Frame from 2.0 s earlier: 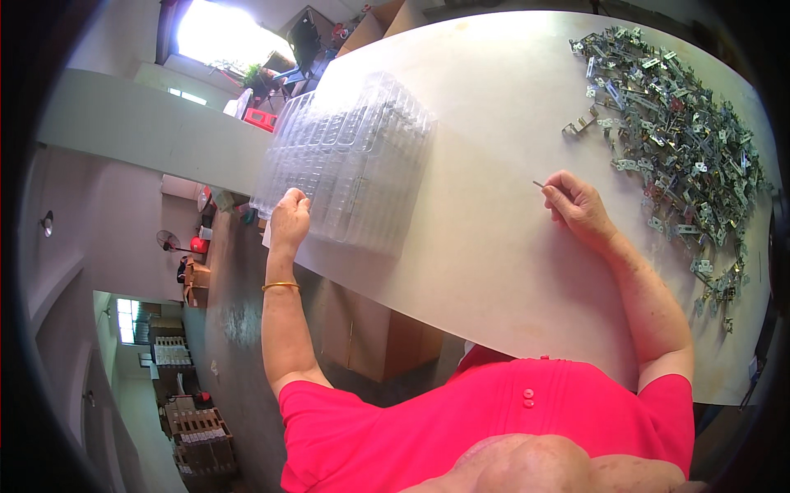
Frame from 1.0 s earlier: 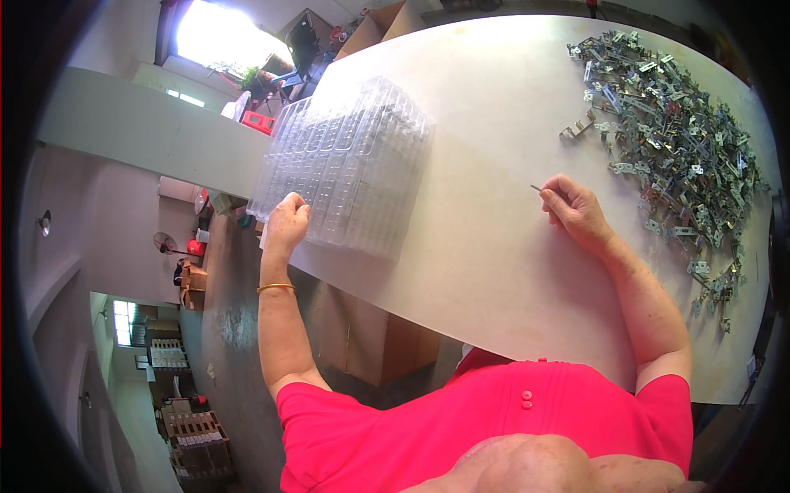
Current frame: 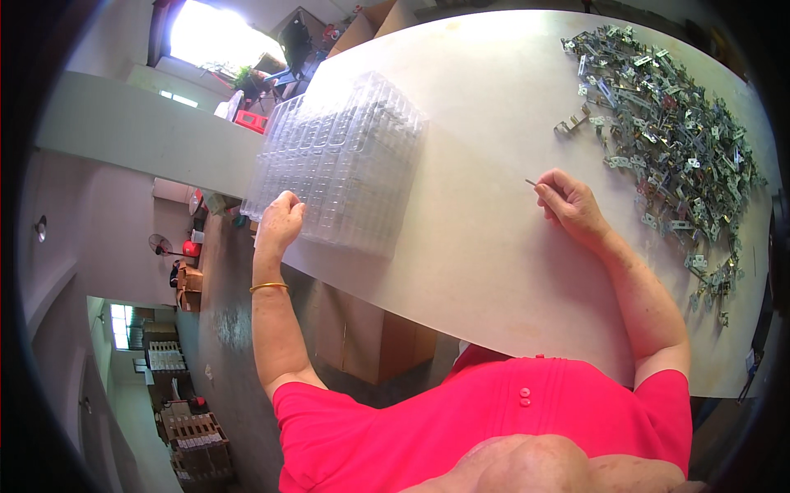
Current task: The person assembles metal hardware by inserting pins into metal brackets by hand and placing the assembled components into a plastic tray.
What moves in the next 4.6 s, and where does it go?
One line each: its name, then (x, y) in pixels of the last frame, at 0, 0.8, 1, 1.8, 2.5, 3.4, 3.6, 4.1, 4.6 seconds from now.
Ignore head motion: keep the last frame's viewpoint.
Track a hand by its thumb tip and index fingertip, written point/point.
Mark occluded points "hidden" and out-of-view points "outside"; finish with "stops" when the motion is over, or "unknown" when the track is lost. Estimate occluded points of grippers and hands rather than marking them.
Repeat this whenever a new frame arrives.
thin metal pin: (531, 182) (540, 179) (538, 180) (541, 178) (538, 181) (535, 182) (535, 182) (535, 179) (547, 180)
left hand: (301, 204)/(295, 205) (245, 208)/(254, 217) (252, 208)/(260, 212) (260, 203)/(270, 202) (258, 210)/(266, 210) (260, 213)/(267, 212) (259, 214)/(266, 212) (257, 210)/(266, 209) (240, 206)/(247, 209)

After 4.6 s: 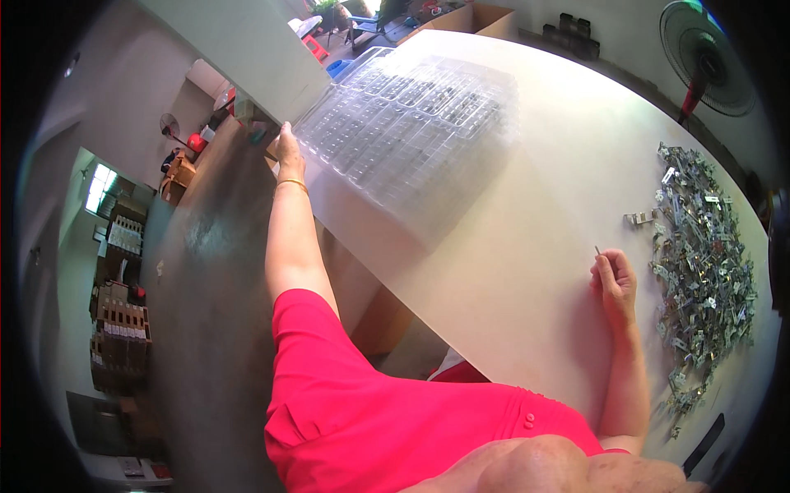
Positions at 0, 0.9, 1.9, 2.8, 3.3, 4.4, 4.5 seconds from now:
thin metal pin: (597, 251) (596, 250) (608, 245) (635, 246) (631, 238) (618, 231) (619, 229)
bent metal bracket: (639, 219) (639, 219) (639, 219) (625, 217) (601, 214) (612, 225) (613, 224)
left hand: (284, 121)/(287, 128) (278, 129)/(285, 134) (596, 191)/(594, 187) (610, 215)/(610, 211) (589, 212)/(584, 204) (602, 219)/(600, 224) (602, 219)/(600, 224)
right hand: (600, 257)/(597, 259) (598, 256)/(595, 258) (611, 251)/(603, 259) (639, 254)/(631, 258) (634, 245)/(627, 249) (621, 239)/(615, 243) (620, 239)/(616, 241)

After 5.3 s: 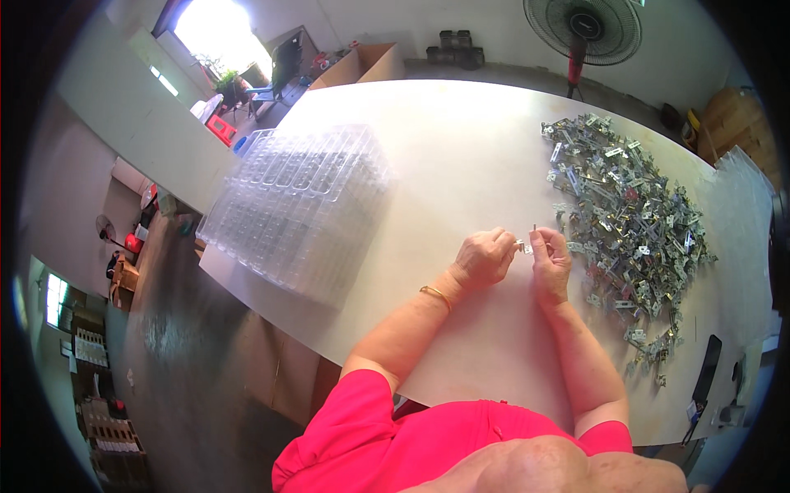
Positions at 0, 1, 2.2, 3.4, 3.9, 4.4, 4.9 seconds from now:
thin metal pin: (535, 229) (519, 230) (535, 225) (529, 224) (507, 232) stops
bent metal bracket: (522, 248) (511, 223) (518, 240) (495, 222) (503, 227) (502, 228) (511, 237)
left hand: (513, 242)/(509, 244) (494, 221)/(498, 229) (498, 234)/(497, 243) (487, 212)/(498, 222) (491, 226)/(496, 229) (493, 229)/(494, 229) (502, 237)/(501, 235)
right hand: (532, 236)/(532, 236) (522, 236)/(520, 239) (533, 230)/(527, 231) (530, 228)/(525, 229) (512, 240)/(507, 243) (514, 243)/(510, 245) (517, 243)/(517, 237)

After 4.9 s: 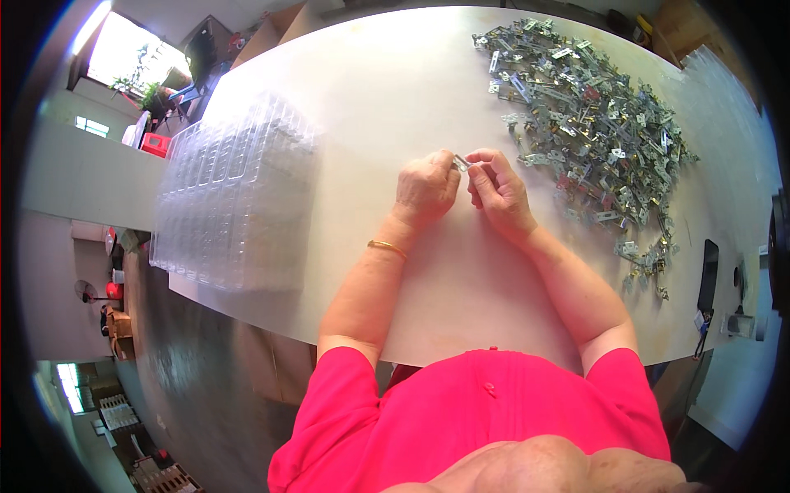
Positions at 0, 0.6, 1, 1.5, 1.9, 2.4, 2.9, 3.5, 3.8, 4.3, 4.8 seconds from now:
thin metal pin: (463, 160) (473, 150) (466, 155) (464, 159) (474, 149) (471, 153) (484, 140) (466, 153) (464, 165) (477, 145) (483, 138)
bent metal bracket: (459, 165) (454, 158) (449, 158) (469, 173) (466, 170) (465, 171) (475, 169) (458, 138) (465, 145) (461, 149) (456, 161)
left hand: (452, 166)/(451, 165) (449, 160)/(451, 171) (444, 161)/(449, 171) (463, 173)/(460, 174) (455, 169)/(449, 175) (462, 168)/(454, 165) (455, 174)/(465, 179) (454, 163)/(453, 150) (461, 173)/(457, 153) (450, 166)/(451, 159) (455, 169)/(451, 157)
right hand: (470, 169)/(468, 163) (480, 157)/(476, 159) (470, 163)/(469, 165) (477, 166)/(467, 167) (477, 159)/(475, 153) (477, 160)/(474, 162) (489, 148)/(485, 147) (476, 165)/(478, 160) (469, 172)/(471, 170) (482, 156)/(480, 157) (489, 143)/(482, 145)

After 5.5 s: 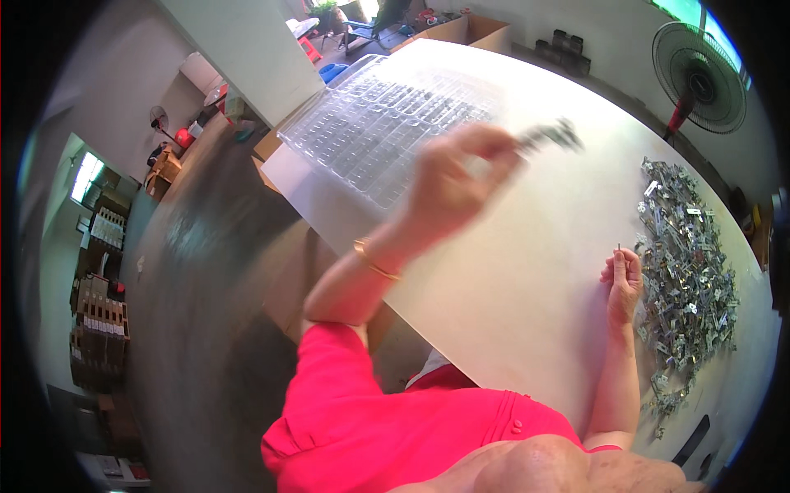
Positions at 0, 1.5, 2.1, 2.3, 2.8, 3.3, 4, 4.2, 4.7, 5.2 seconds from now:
thin metal pin: (620, 248) (603, 253) hidden hidden hidden (495, 302) (491, 301) (496, 303) stops
bent metal bracket: hidden hidden hidden hidden (645, 309) (625, 290) (586, 233) (589, 241) (626, 232) (643, 250)
left hand: (511, 161)/(511, 147) (297, 94)/(295, 93) (619, 302)/(626, 303) (631, 328)/(637, 324) (623, 322)/(624, 320) (620, 277)/(624, 277) (571, 211)/(573, 210) (575, 219)/(576, 219) (622, 207)/(627, 208) (627, 245)/(637, 246)
right hand: (619, 255)/(615, 252) (605, 261)/(602, 258) (520, 277)/(519, 264) (516, 292)/(512, 278) (508, 285)/(509, 280) (502, 304)/(507, 303) (505, 307)/(505, 303) (509, 308)/(509, 305) (510, 305)/(514, 307) (512, 307)/(517, 308)

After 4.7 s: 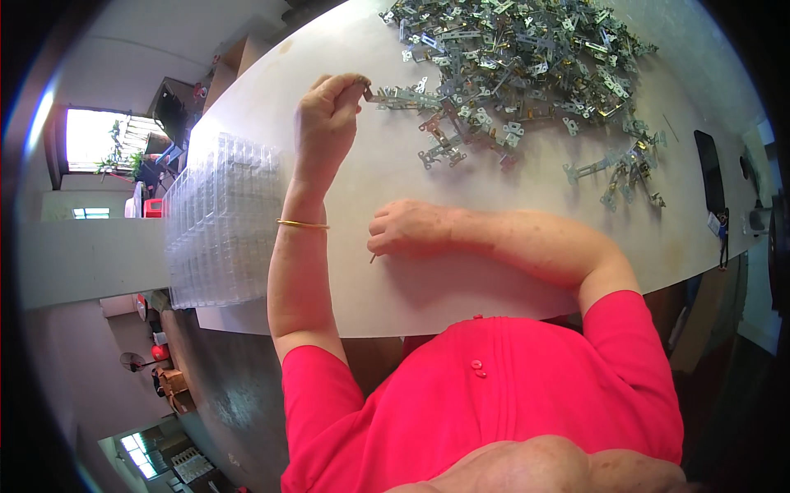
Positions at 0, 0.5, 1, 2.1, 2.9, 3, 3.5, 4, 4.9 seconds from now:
thin metal pin: (373, 258) (373, 258) (371, 228) (389, 146) (396, 119) (391, 122) (387, 141) stops
bent metal bracket: (390, 97) (424, 88) (377, 76) (354, 161) (360, 115) (363, 123) (374, 147) (384, 156) (373, 150)
bent metal bracket: hidden hidden (420, 75) (375, 137) (317, 175) stops
left hand: (358, 89)/(367, 82) (404, 104)/(413, 94) (341, 75)/(347, 72) (332, 175)/(333, 182) (354, 117)/(360, 115) (354, 131)/(370, 135) (367, 156)/(377, 161) (378, 162)/(377, 162) (361, 158)/(370, 163)
right hand: (387, 249)/(390, 247) (389, 248)/(392, 247) (388, 224)/(389, 223) (399, 151)/(401, 148) (403, 129)/(401, 129) (401, 130)/(399, 133) (395, 148)/(393, 150) stops

